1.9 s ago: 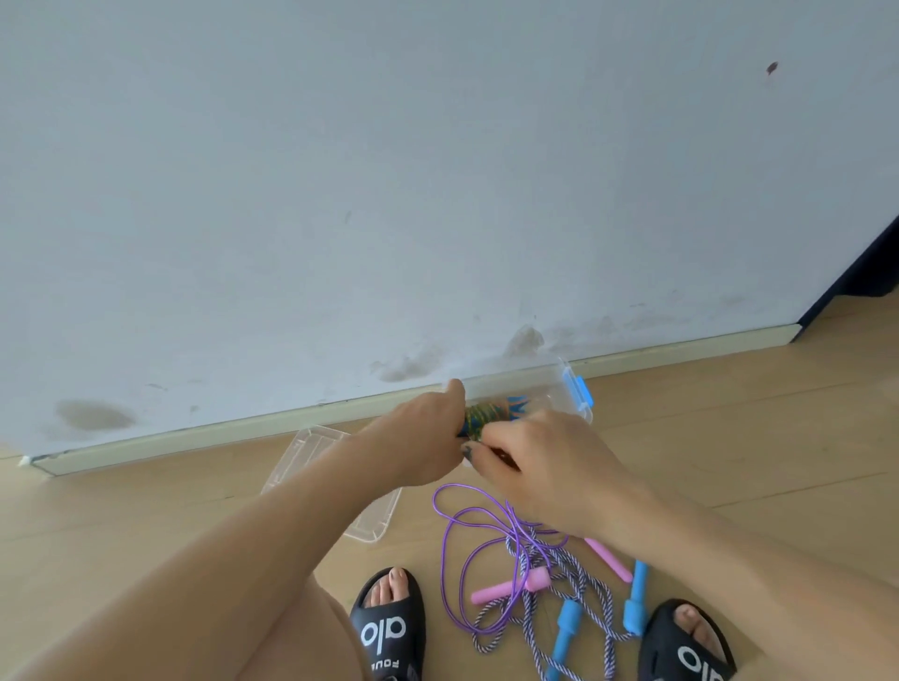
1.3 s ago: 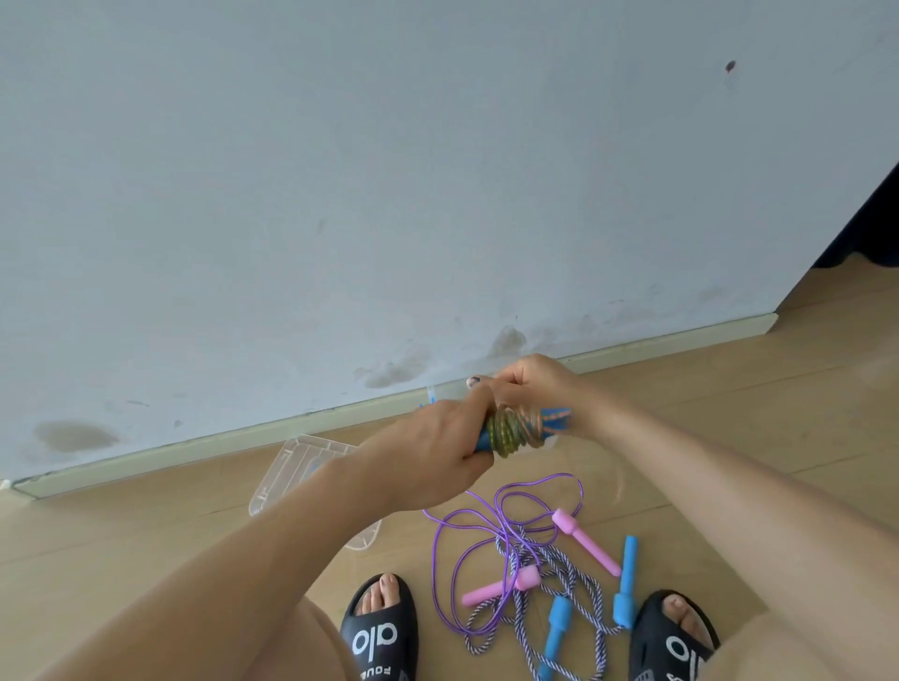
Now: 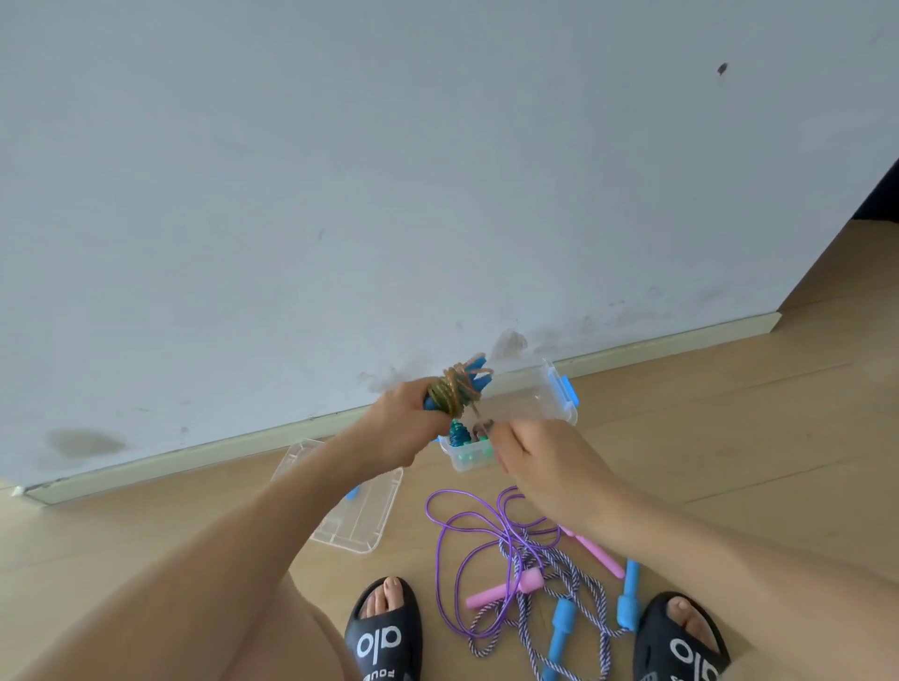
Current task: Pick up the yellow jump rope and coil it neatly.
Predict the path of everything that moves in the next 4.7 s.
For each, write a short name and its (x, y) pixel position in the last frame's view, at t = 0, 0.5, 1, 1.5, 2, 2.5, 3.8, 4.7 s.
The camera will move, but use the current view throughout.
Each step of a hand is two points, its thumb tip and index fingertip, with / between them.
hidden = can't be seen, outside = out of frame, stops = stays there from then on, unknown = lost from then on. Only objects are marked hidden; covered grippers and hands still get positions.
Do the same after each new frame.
yellow jump rope with blue handles: (452, 390) (498, 458) (493, 451) (509, 429) (477, 395) (476, 400) (478, 388) (489, 385)
left hand: (436, 424)/(441, 417) (469, 471)/(484, 462) (463, 458)/(484, 432) (527, 441)/(517, 400) (490, 383)/(483, 386) (486, 389)/(481, 386) (482, 375)/(477, 377) (486, 360)/(479, 374)
right hand: (494, 420)/(523, 462) (469, 396)/(525, 413) (482, 407)/(475, 443) (493, 407)/(472, 419) (502, 364)/(489, 397) (507, 390)/(493, 391) (516, 371)/(511, 368) (508, 364)/(505, 367)

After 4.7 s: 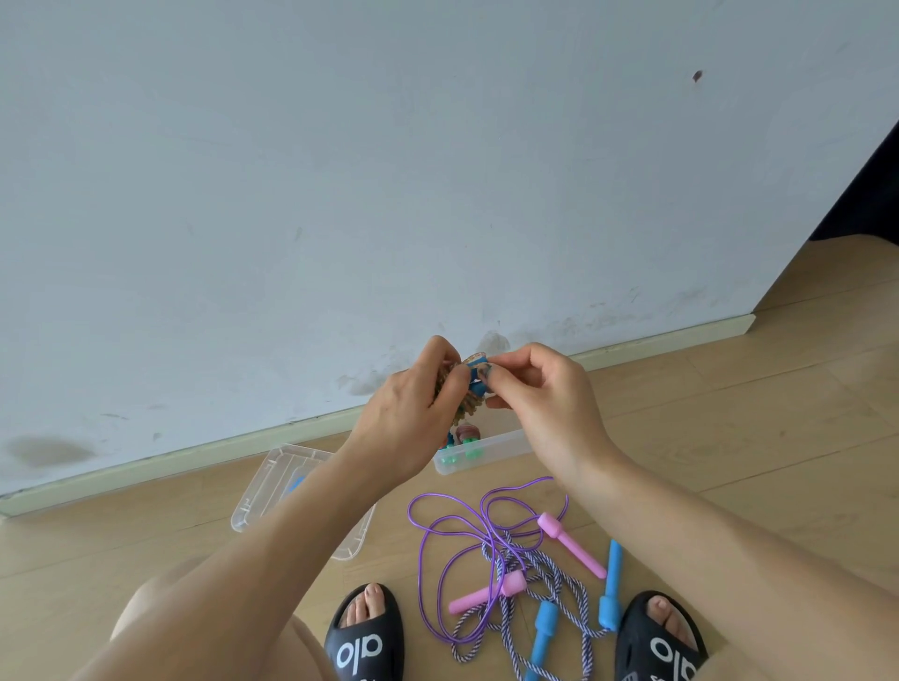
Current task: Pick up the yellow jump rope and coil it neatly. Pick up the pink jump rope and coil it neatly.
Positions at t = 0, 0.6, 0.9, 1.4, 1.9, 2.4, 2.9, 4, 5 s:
yellow jump rope with blue handles: (468, 389) (471, 389) (466, 389) (469, 386) (469, 404) (462, 416) (461, 410) (495, 403) (496, 435)
left hand: (464, 363)/(457, 378) (461, 359)/(464, 367) (466, 361)/(468, 378) (457, 353)/(464, 378) (466, 364)/(471, 391) (456, 378)/(462, 404) (460, 370)/(466, 387) (466, 433)/(457, 437) (480, 509)/(481, 499)
right hand: (487, 367)/(485, 370) (483, 364)/(489, 371) (489, 364)/(483, 365) (501, 353)/(490, 354) (487, 379)/(489, 383) (478, 392)/(479, 398) (487, 390)/(495, 370) (490, 416)/(501, 404) (546, 516)/(547, 507)

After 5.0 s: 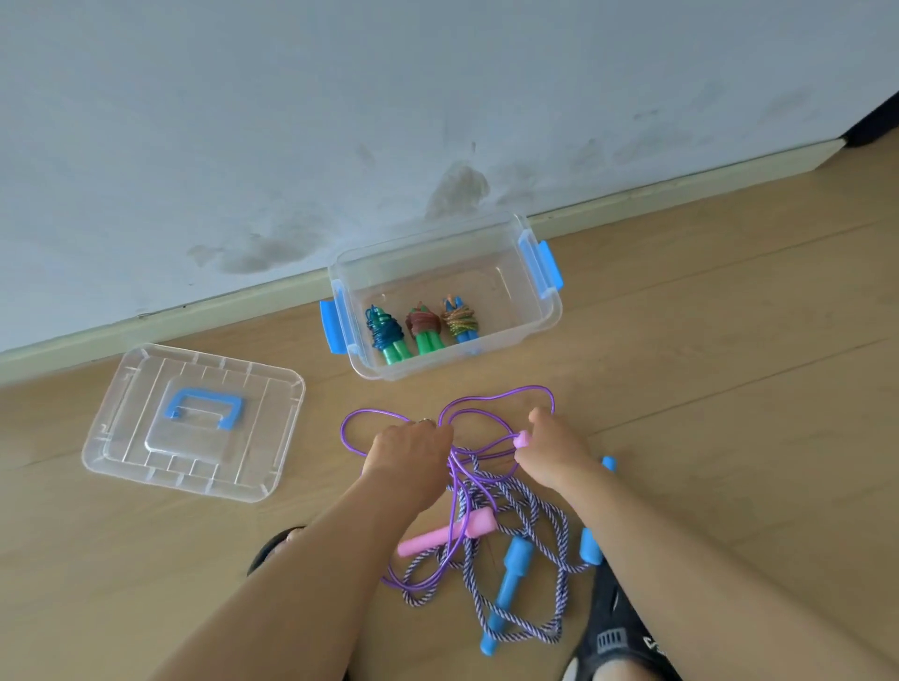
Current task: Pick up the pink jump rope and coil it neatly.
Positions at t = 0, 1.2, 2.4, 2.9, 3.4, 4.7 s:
pink-handled jump rope with purple cord: (464, 484) (473, 491) (359, 510) (368, 433) (437, 365) (305, 288)
left hand: (439, 452)/(441, 434) (464, 433)/(453, 455) (380, 618)/(431, 542) (371, 558)/(368, 466) (324, 417)/(310, 426) (262, 396)/(244, 419)
right hand: (527, 447)/(529, 431) (537, 434)/(542, 440) (495, 594)/(351, 399) (469, 515)/(443, 439) (499, 503)/(473, 356) (447, 436)/(468, 330)

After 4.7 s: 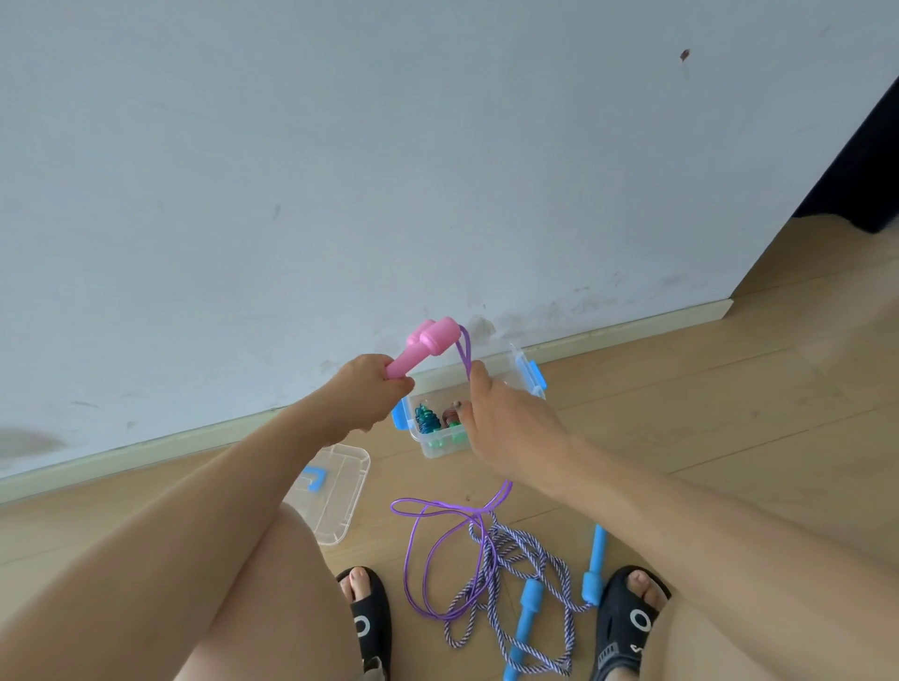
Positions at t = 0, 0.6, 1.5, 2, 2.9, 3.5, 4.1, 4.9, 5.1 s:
pink-handled jump rope with purple cord: (419, 348) (415, 341) (498, 467) (470, 370) (477, 429) (478, 414) (443, 385) (488, 440) (471, 396)
left hand: (404, 381)/(396, 392) (411, 388)/(404, 393) (454, 467)/(457, 442) (438, 394)/(425, 396) (420, 427)/(425, 412) (430, 420)/(431, 406) (400, 390)/(396, 384) (436, 445)/(441, 427) (432, 410)/(424, 403)
right hand: (471, 396)/(479, 363) (480, 433)/(472, 412) (454, 411)/(496, 419) (493, 384)/(491, 421) (451, 363)/(509, 382) (457, 373)/(480, 397) (450, 438)/(468, 477) (428, 362)/(479, 394) (470, 424)/(470, 410)

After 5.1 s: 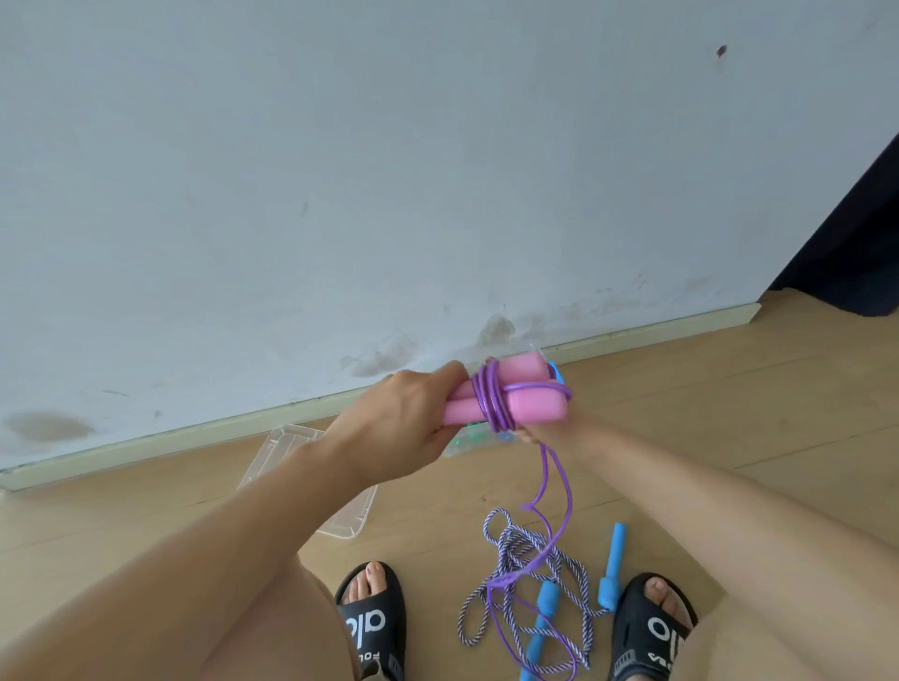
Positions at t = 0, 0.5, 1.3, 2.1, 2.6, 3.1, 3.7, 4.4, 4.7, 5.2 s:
pink-handled jump rope with purple cord: (494, 396) (446, 389) (480, 370) (505, 453) (516, 461) (519, 418) (471, 421) (525, 435) (465, 378) (488, 461)
left hand: (457, 409)/(450, 402) (399, 388)/(402, 383) (456, 386)/(445, 388) (449, 444)/(453, 436) (476, 459)/(468, 455) (485, 444)/(475, 436) (413, 413)/(426, 395) (493, 450)/(487, 406) (436, 399)/(429, 362) (443, 442)/(455, 423)
right hand: (492, 424)/(492, 409) (465, 408)/(522, 430) (494, 411)/(502, 439) (454, 370)/(523, 381) (442, 331)/(515, 345) (469, 411)/(502, 425) (457, 445)/(502, 473) (473, 391)/(514, 401) (483, 411)/(504, 459) (465, 391)/(526, 400)

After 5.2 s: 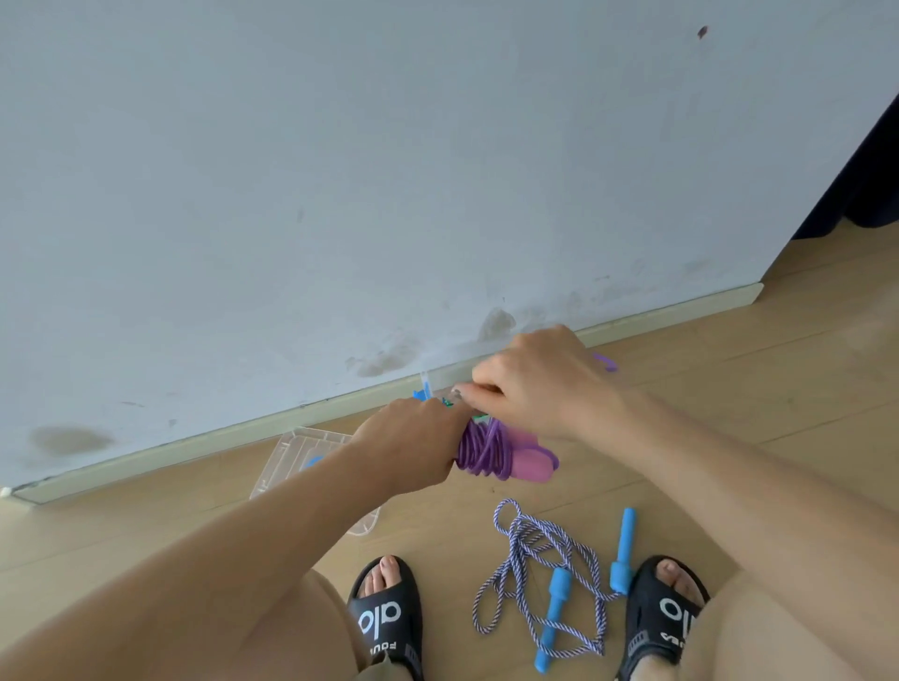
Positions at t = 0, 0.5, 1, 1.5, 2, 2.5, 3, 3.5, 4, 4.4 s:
pink-handled jump rope with purple cord: (487, 448) (482, 404) (471, 369) (474, 371) (460, 355) (462, 355) (468, 362) (464, 350) (458, 360) (456, 359)
left hand: (444, 432)/(456, 413) (458, 418)/(461, 398) (440, 396)/(448, 377) (482, 407)/(460, 361) (485, 388)/(457, 393) (489, 393)/(457, 395) (494, 403)/(466, 408) (482, 383)/(468, 402) (480, 398)/(454, 404) (479, 399)/(434, 400)
right hand: (461, 380)/(519, 386) (502, 414)/(498, 417) (486, 406)/(463, 408) (481, 339)/(463, 391) (505, 353)/(502, 371) (483, 356)/(498, 346) (501, 317)/(520, 333) (504, 335)/(516, 324) (504, 359)/(516, 371) (506, 348)/(502, 328)

